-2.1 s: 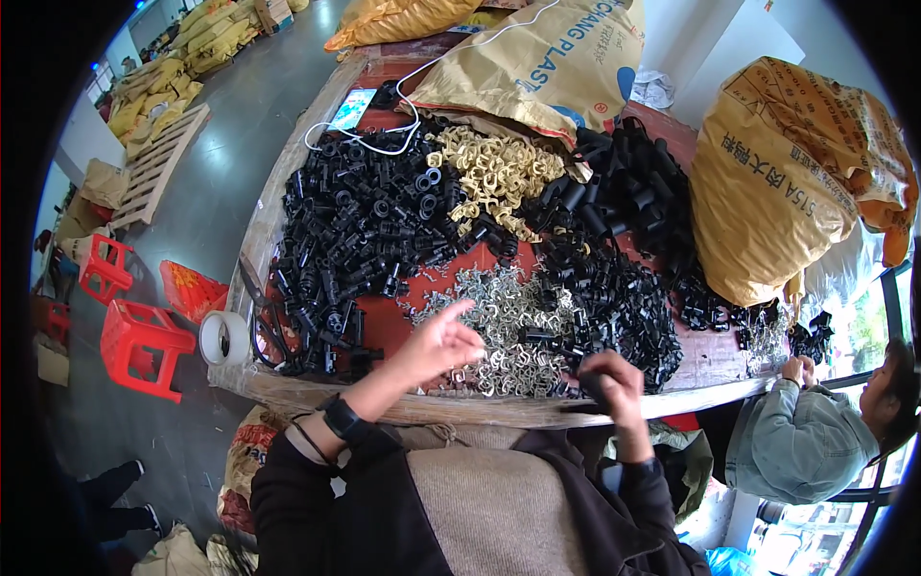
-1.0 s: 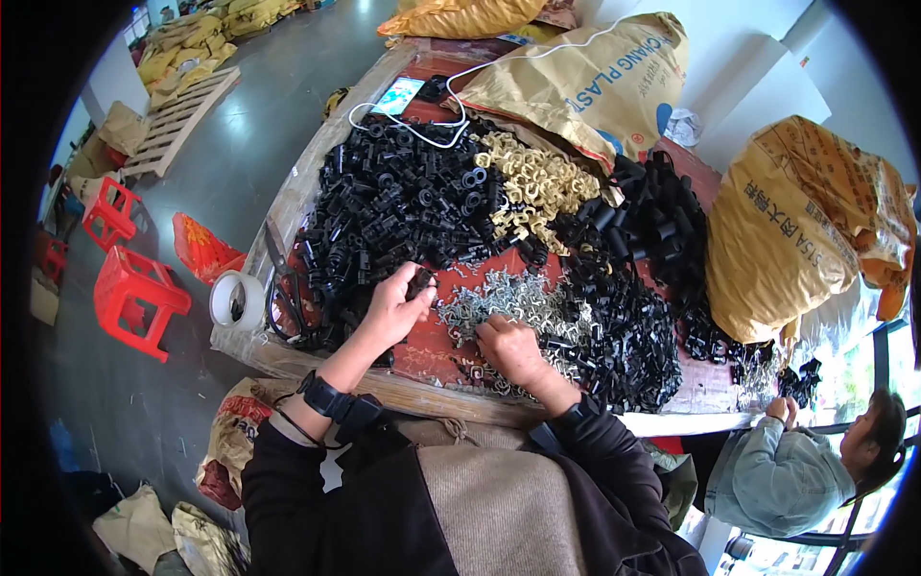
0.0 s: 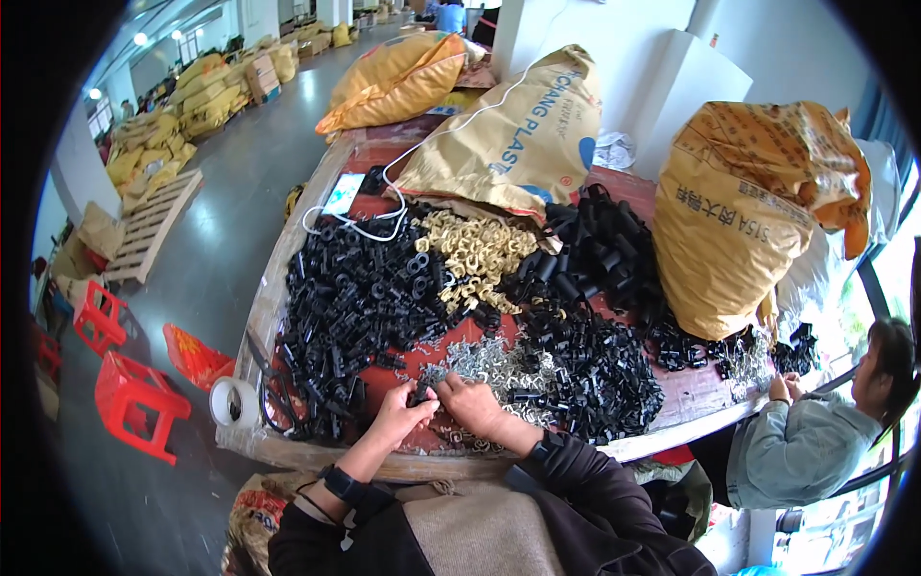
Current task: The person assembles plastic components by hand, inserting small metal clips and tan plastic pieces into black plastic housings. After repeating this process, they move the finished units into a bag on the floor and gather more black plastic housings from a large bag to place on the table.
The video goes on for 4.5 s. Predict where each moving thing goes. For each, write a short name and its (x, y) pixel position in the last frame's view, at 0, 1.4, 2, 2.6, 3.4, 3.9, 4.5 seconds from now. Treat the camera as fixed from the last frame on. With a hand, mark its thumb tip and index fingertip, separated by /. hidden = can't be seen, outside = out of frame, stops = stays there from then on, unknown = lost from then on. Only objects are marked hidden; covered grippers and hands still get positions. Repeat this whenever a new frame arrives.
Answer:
black plastic inner core: (417, 395) (424, 396) (431, 398) (435, 396) (462, 402) (466, 404) (460, 409)
small metal clip: hidden (451, 394) (459, 398) (460, 396) (460, 412) (465, 414) hidden
left hand: (437, 404)/(432, 400) (443, 394)/(441, 394) (451, 397)/(451, 396) (455, 398)/(456, 399) (453, 406)/(467, 399) (456, 412)/(468, 408) (448, 410)/(458, 410)
right hand: (447, 401)/(448, 393) (453, 393)/(447, 410) (461, 404)/(463, 411) (463, 400)/(463, 404) (467, 417)/(469, 412) (472, 423)/(475, 413) (505, 414)/(509, 414)

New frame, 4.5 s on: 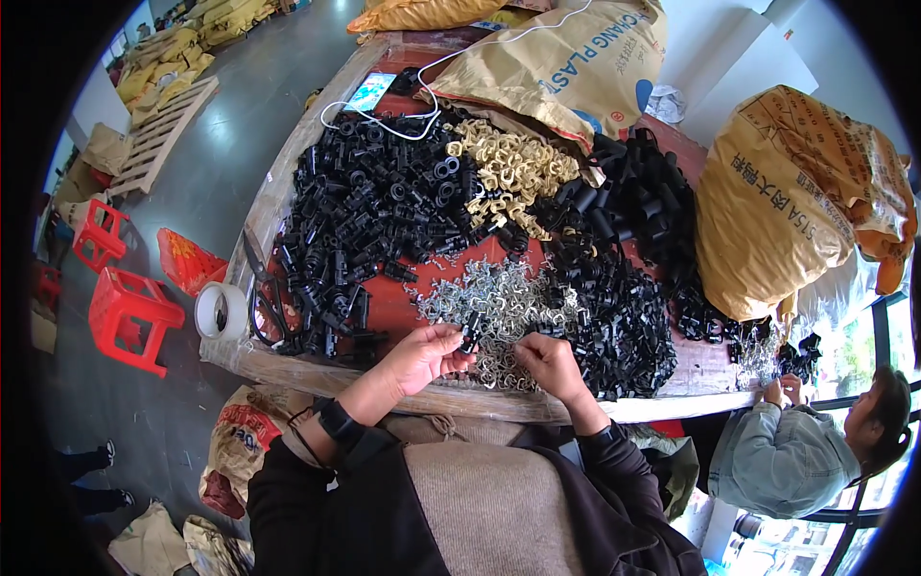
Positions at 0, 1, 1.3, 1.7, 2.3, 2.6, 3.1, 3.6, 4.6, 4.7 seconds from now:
black plastic inner core: (471, 337) (482, 340) (484, 342) (488, 342) (491, 342) (475, 340) (464, 325) (460, 319) (471, 354) (470, 354)
tan plastic ring piece: hidden hidden hidden hidden hidden hidden (502, 223) (494, 233) (475, 346) (475, 346)
left hand: (458, 335)/(468, 337) (466, 336)/(477, 336) (469, 338)/(479, 335) (474, 343)/(483, 339) (476, 353)/(486, 345) (467, 347)/(477, 339) (454, 337)/(459, 329) (449, 331)/(453, 324) (458, 342)/(466, 343) (459, 343)/(466, 344)
right hand: (517, 349)/(521, 349) (497, 356)/(500, 356) (505, 355)/(507, 350) (496, 356)/(501, 353) (487, 360)/(500, 355) (491, 322)/(498, 315) (494, 231)/(507, 225) (498, 237)/(506, 232) (479, 332)/(484, 328) (481, 332)/(486, 328)

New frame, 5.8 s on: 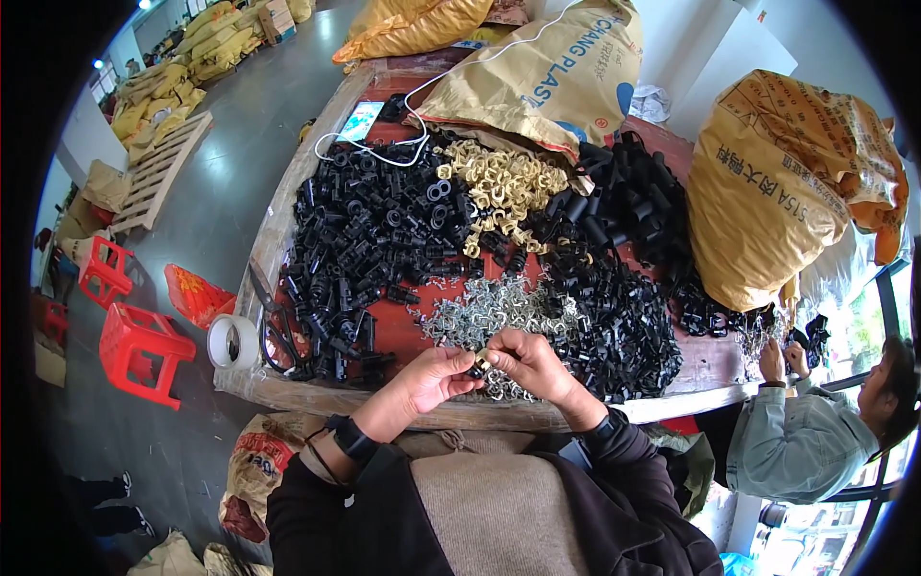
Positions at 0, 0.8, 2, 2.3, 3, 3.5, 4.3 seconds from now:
black plastic inner core: (478, 369) (478, 336) (488, 344) (488, 338) (493, 333) (498, 351) (469, 328)
tan plastic ring piece: (482, 360) (473, 348) (488, 356) (487, 350) (490, 348) (480, 343) (467, 337)
small black plastic clip: hidden (619, 349) (534, 347) (499, 351) (497, 342) (497, 354) hidden
left hand: (468, 352)/(476, 359) (466, 346)/(476, 347) (480, 354)/(487, 352) (479, 350)/(485, 346) (482, 347)/(487, 342) (486, 353)/(499, 358) (457, 331)/(468, 330)
right hand: (488, 357)/(492, 353) (617, 353)/(621, 346) (539, 344)/(536, 339) (499, 358)/(498, 345) (497, 355)/(503, 334) (491, 372)/(498, 345) (614, 254)/(616, 237)

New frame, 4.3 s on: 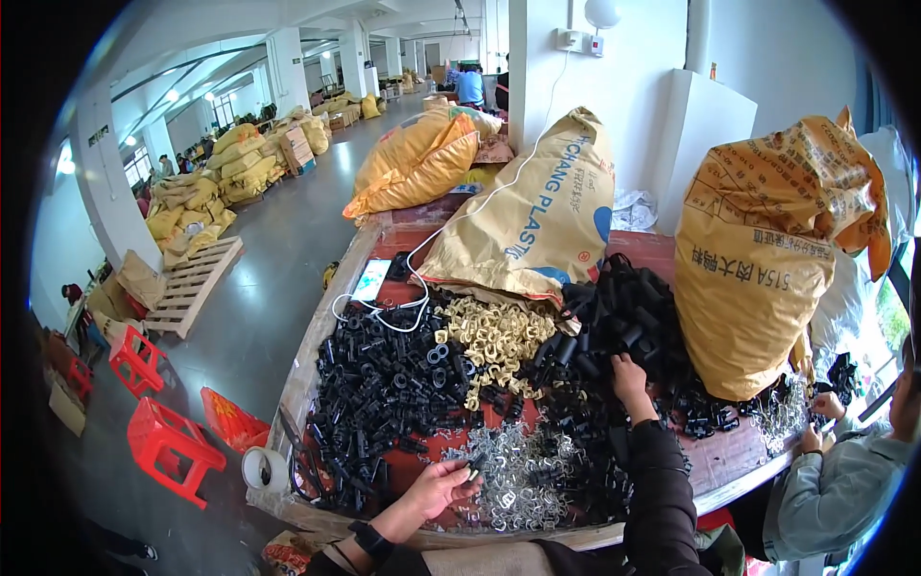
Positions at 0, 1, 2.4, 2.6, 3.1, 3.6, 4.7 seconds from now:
black plastic inner core: (473, 468) (513, 487) hidden hidden hidden hidden hidden
tan plastic ring piece: (472, 475) (499, 489) hidden hidden hidden hidden hidden
black cylindrical housing: (619, 354) (550, 467) (501, 486) (510, 487) (513, 488) (512, 489) hidden
left hand: (463, 471)/(473, 469) (494, 489)/(508, 477) (497, 484)/(502, 476) (495, 481)/(501, 468) (495, 495)/(497, 453) (496, 501)/(499, 453) (458, 516)/(462, 492)
right hand: (614, 378)/(615, 362) (534, 481)/(544, 455) (496, 497)/(496, 461) (498, 511)/(493, 454) (523, 517)/(487, 470) (529, 511)/(495, 472) outside

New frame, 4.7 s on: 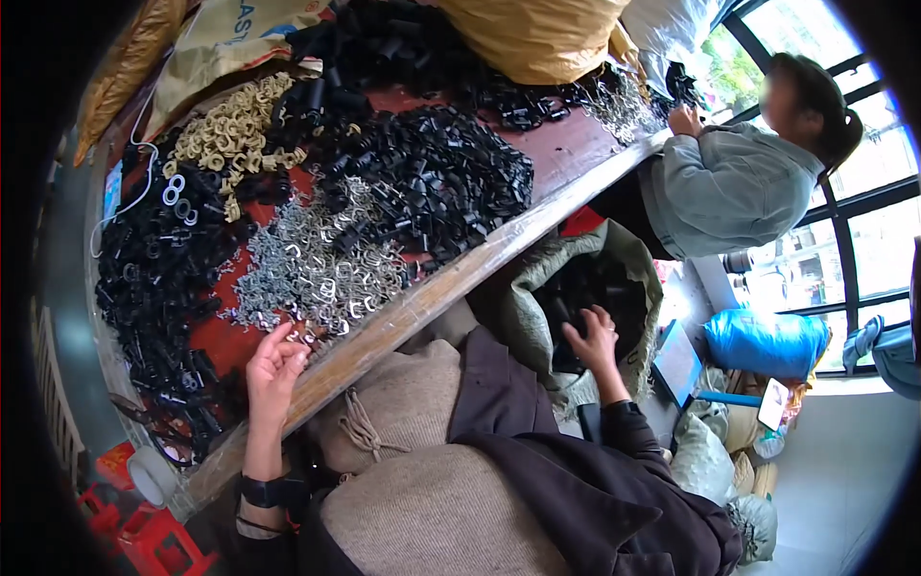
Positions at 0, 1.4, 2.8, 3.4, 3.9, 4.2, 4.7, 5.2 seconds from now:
green woven sack: (583, 305) (590, 310) (579, 322) (574, 323) (579, 330) (594, 323) stops
left hand: (301, 357)/(289, 326) (306, 362)/(297, 333) (298, 354)/(297, 334) (294, 354)/(292, 338) (298, 358)/(297, 341) (294, 349)/(293, 334) (283, 357)/(283, 344) (272, 363)/(272, 352)
right hand: (567, 328)/(586, 311) (561, 347)/(559, 342) (531, 359)/(532, 358) (620, 375)/(620, 377) (655, 399)/(657, 395) (674, 380)/(680, 376) (558, 321)/(566, 290) (581, 321)/(598, 304)

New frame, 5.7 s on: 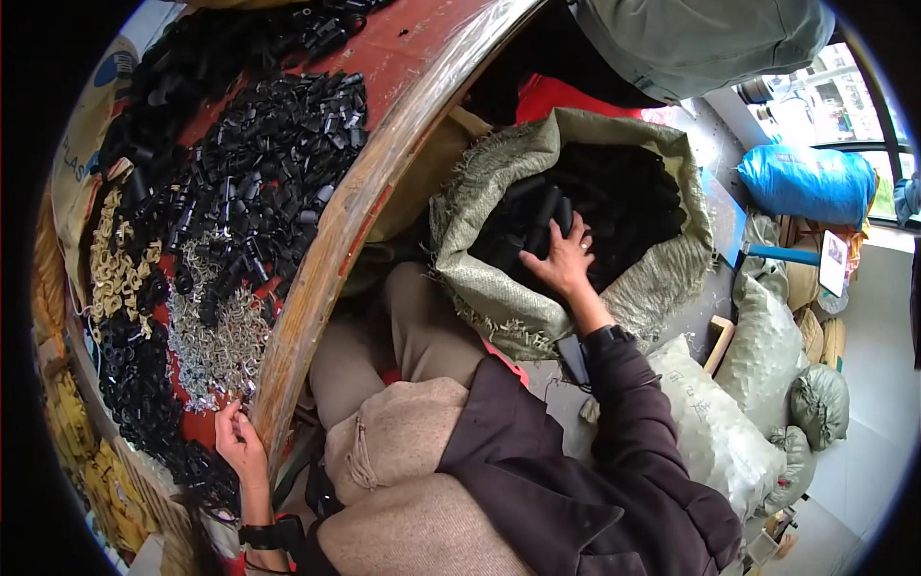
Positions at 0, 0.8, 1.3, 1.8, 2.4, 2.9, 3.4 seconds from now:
heap of black cylindrical housings: (180, 79) (180, 79) (180, 79) (203, 91) (209, 106) (219, 129) (205, 114)
left hand: (239, 418)/(236, 404) (269, 434)/(263, 424) (99, 302)/(96, 289) (130, 152)/(121, 119) (136, 208)/(131, 152) (115, 208)/(120, 162) (121, 212)/(125, 170)
right hand: (522, 261)/(550, 221) (531, 283)/(553, 238) (197, 73)/(200, 67) (170, 71)/(183, 50) (156, 133)/(165, 133) (180, 68)/(178, 60) (161, 96)/(170, 94)

